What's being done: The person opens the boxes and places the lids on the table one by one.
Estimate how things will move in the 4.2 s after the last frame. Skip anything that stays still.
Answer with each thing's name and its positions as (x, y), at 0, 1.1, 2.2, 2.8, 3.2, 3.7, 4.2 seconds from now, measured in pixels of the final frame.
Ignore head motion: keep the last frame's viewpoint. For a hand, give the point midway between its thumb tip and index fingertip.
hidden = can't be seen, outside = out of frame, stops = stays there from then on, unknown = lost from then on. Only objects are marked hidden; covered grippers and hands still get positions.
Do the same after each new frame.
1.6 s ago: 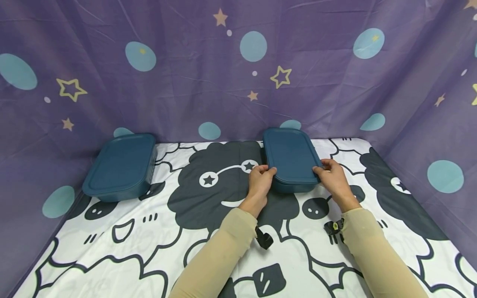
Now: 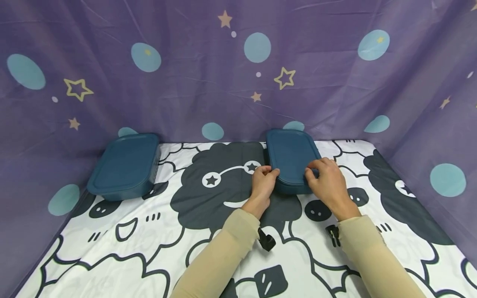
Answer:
right hand: (303, 168) (294, 177) (294, 184) stops

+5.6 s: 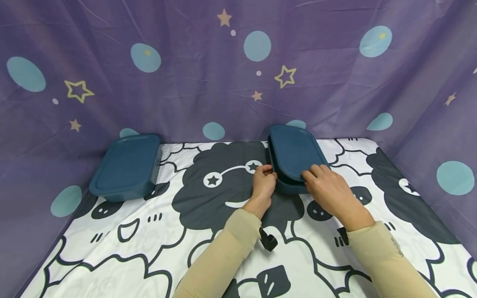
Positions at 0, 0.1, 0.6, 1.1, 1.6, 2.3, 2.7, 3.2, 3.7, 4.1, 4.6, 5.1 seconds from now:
dark teal plastic box lid: (298, 152) (298, 151) (299, 150) (300, 148) (301, 146) (302, 144) (304, 143) (307, 142) (310, 140) (314, 140) (318, 139) (321, 139)
right hand: (300, 180) (301, 180) (304, 178) (306, 175) (308, 173) (311, 172) (312, 170) (317, 168) (322, 166) (326, 165) (329, 164) (332, 163)

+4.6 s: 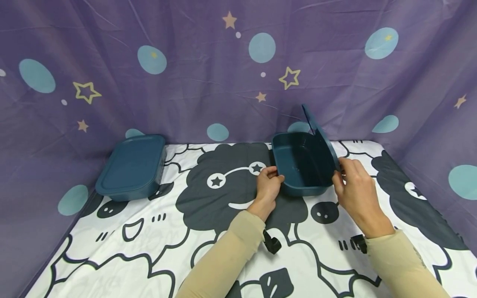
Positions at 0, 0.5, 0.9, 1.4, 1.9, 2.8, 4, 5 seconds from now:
dark teal plastic box lid: (322, 141) (325, 141) (328, 141) (332, 141) (336, 141) (340, 140) (345, 141) (349, 142)
right hand: (333, 166) (337, 165) (339, 165) (343, 166) (347, 165) (352, 164) (358, 165) (361, 166)

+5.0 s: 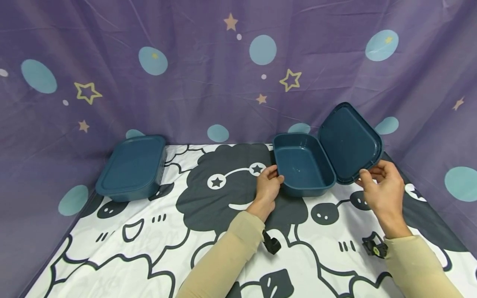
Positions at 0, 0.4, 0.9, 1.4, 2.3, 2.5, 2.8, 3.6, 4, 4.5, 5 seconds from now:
dark teal plastic box lid: (350, 143) (351, 143) (353, 144) (354, 145) (356, 146) (357, 146) (357, 147) stops

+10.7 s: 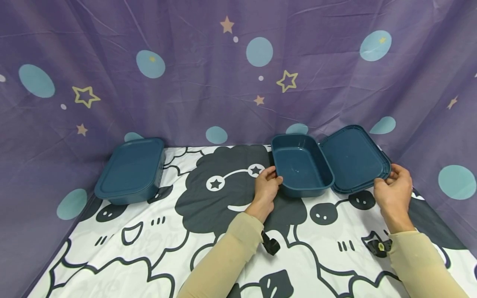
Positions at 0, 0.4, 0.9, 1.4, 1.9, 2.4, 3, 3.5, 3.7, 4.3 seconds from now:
dark teal plastic box lid: (354, 159) (354, 159) (355, 161) (356, 162) (357, 162) (356, 164) (355, 166) (354, 168) stops
right hand: (383, 173) (385, 173) (385, 175) (386, 176) (387, 177) (389, 181) (389, 184) (387, 185) (385, 185) (379, 189)

